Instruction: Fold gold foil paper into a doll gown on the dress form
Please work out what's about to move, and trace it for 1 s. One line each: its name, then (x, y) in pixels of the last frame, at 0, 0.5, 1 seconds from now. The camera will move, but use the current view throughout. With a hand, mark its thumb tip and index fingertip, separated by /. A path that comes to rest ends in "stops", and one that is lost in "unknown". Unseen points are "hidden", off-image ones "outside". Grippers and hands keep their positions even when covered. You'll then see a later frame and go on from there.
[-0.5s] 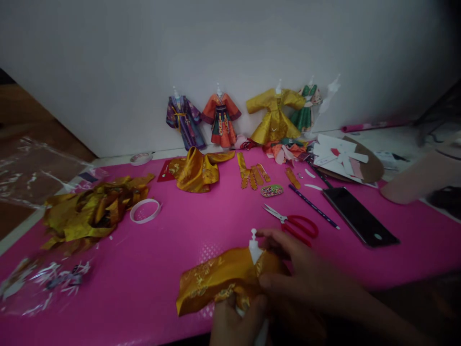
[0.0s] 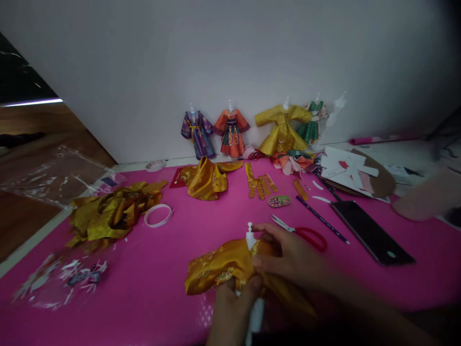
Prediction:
white dress form with gold patterned gown: (246, 266) (238, 276) (240, 275)
left hand: (261, 272)/(259, 269) (250, 282)/(259, 282) (251, 280)/(259, 279)
right hand: (253, 262)/(249, 233) (268, 302)/(256, 285) (269, 304)/(254, 286)

